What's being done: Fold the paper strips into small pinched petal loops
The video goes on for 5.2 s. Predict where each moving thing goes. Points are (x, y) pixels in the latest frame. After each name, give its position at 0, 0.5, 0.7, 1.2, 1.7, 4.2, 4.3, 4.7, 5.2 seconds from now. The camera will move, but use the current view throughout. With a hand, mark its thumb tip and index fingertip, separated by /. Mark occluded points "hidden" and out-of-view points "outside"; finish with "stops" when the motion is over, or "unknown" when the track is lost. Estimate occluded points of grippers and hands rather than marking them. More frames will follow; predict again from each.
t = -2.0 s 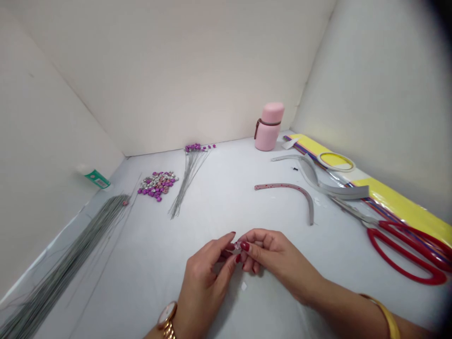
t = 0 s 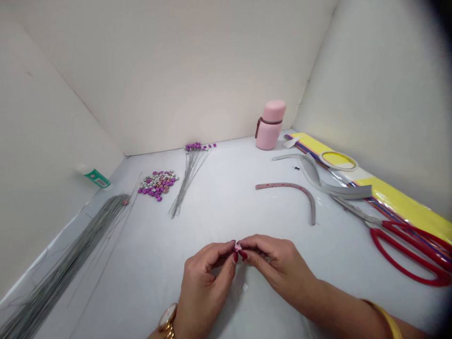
small folded pink paper star: (238, 248) (238, 250) (239, 246) (237, 249) (186, 215) hidden hidden hidden hidden
bundle of pink patterned paper strips: (296, 186) (296, 186) (296, 186) (296, 186) (296, 186) (230, 248) (235, 252) (240, 260) (242, 257)
left hand: (234, 257)/(240, 246) (234, 258)/(243, 253) (234, 255)/(243, 250) (234, 258)/(243, 258) (188, 219)/(189, 210) (236, 237)/(226, 249) (236, 239)/(228, 250) (235, 241)/(236, 257) (232, 239)/(236, 256)
right hand: (245, 252)/(235, 253) (246, 254)/(234, 255) (246, 250)/(233, 251) (244, 256)/(234, 262) (237, 245)/(236, 258) unknown

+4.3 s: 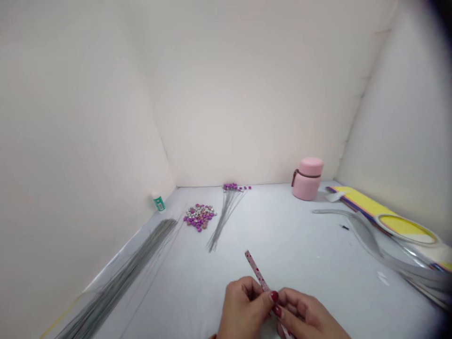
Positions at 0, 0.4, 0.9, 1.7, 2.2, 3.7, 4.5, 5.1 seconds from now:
bundle of pink patterned paper strips: (272, 301) (277, 310) (280, 307) (331, 269) (366, 254) (362, 252) stops
single pink patterned paper strip: hidden hidden (276, 319) (273, 268) (245, 274) (275, 293) (270, 311) (266, 301)
left hand: (272, 289)/(263, 301) (271, 291)/(272, 311) (269, 287)/(272, 309) (250, 270)/(246, 289) (247, 272)/(243, 287) (266, 297)/(275, 294) (259, 276)/(260, 297) (255, 274)/(254, 291)
right hand: (266, 301)/(277, 317) (269, 302)/(278, 315) (272, 298)/(277, 312) (326, 247)/(332, 254) (355, 245)/(356, 235) (277, 285)/(275, 282) (278, 310)/(262, 303) (271, 298)/(277, 318)

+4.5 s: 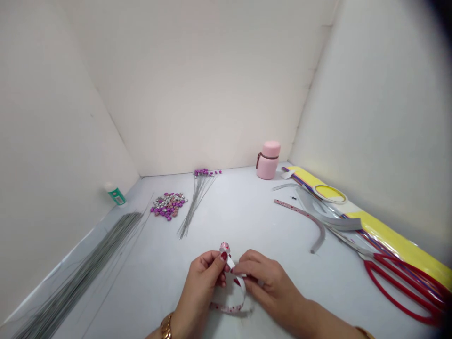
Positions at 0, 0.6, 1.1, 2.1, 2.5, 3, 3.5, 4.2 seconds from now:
single pink patterned paper strip: (239, 279) (235, 271) (234, 265) (235, 276) (250, 278) (232, 271) (238, 270) (246, 257)
left hand: (229, 252)/(230, 270) (225, 250)/(225, 266) (230, 257)/(231, 270) (225, 251)/(227, 269) (225, 251)/(228, 262) (227, 253)/(228, 265) (234, 262)/(237, 274) (236, 272)/(237, 294)
right hand: (245, 276)/(232, 275) (239, 268)/(244, 283) (234, 269)/(240, 280) (245, 283)/(223, 285) (244, 279)/(230, 281) (232, 277)/(238, 287) (236, 264)/(238, 259) (256, 236)/(253, 250)

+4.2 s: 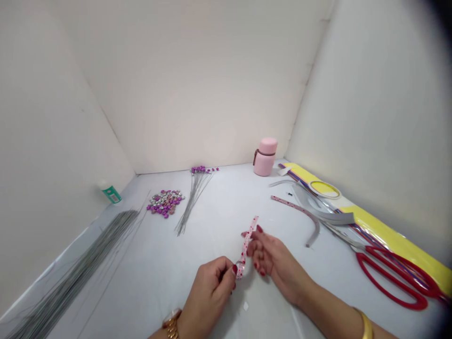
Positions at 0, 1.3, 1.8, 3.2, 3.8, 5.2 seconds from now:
single pink patterned paper strip: (244, 252) (246, 239) (244, 245) (243, 243) (244, 243) (248, 250)
left hand: (234, 267)/(235, 288) (236, 269)/(244, 283) (236, 270)/(243, 277) (234, 267)/(242, 275) (232, 270)/(238, 282) (236, 261)/(240, 272)
right hand: (253, 232)/(251, 245) (241, 249)/(246, 267) (241, 251)/(244, 272) (239, 253)/(246, 271) (240, 247)/(242, 268) (239, 257)/(244, 276)

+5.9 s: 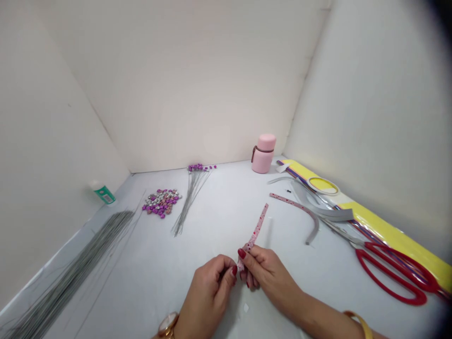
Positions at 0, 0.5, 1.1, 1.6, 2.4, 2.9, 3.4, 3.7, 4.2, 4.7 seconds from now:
single pink patterned paper strip: (252, 240) (247, 246) (239, 244) (238, 244) (238, 243) (232, 245) (237, 251) (235, 266) (231, 263) (230, 264)
left hand: (233, 268)/(238, 281) (236, 270)/(242, 278) (237, 263)/(242, 275) (236, 263)/(241, 275) (241, 270)/(246, 289) (235, 262)/(238, 276) (231, 260)/(234, 274) (228, 258)/(232, 256) (231, 255)/(231, 262) (228, 253)/(229, 258)
right hand: (240, 249)/(242, 272) (239, 253)/(245, 274) (238, 253)/(244, 274) (238, 253)/(243, 274) (240, 249)/(244, 267) (243, 256)/(232, 250) (236, 265)/(233, 272) (236, 263)/(237, 277) (234, 261)/(234, 275) (229, 270)/(237, 284)

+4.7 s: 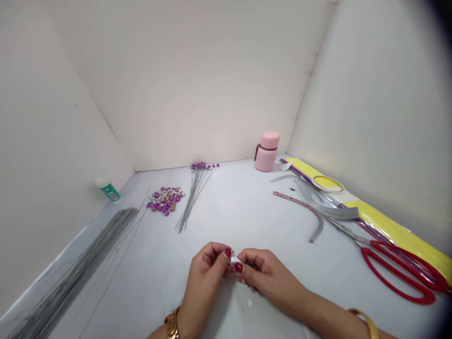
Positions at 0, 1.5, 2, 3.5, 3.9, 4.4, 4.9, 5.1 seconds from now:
single pink patterned paper strip: (234, 261) (244, 289) (249, 278) (241, 265) (239, 256) (236, 255) (237, 256) (242, 260)
left hand: (232, 250)/(232, 255) (232, 253)/(230, 247) (233, 265)/(242, 256) (234, 255)/(240, 254) (237, 258)/(240, 254) (235, 256)/(236, 254) (230, 255)/(237, 255) (233, 262)/(243, 256)
right hand: (233, 266)/(241, 280) (235, 260)/(239, 272) (238, 258)/(237, 270) (236, 254)/(234, 269) (238, 253)/(237, 270) (237, 253)/(235, 269) (236, 256)/(235, 269) (239, 251)/(235, 265)

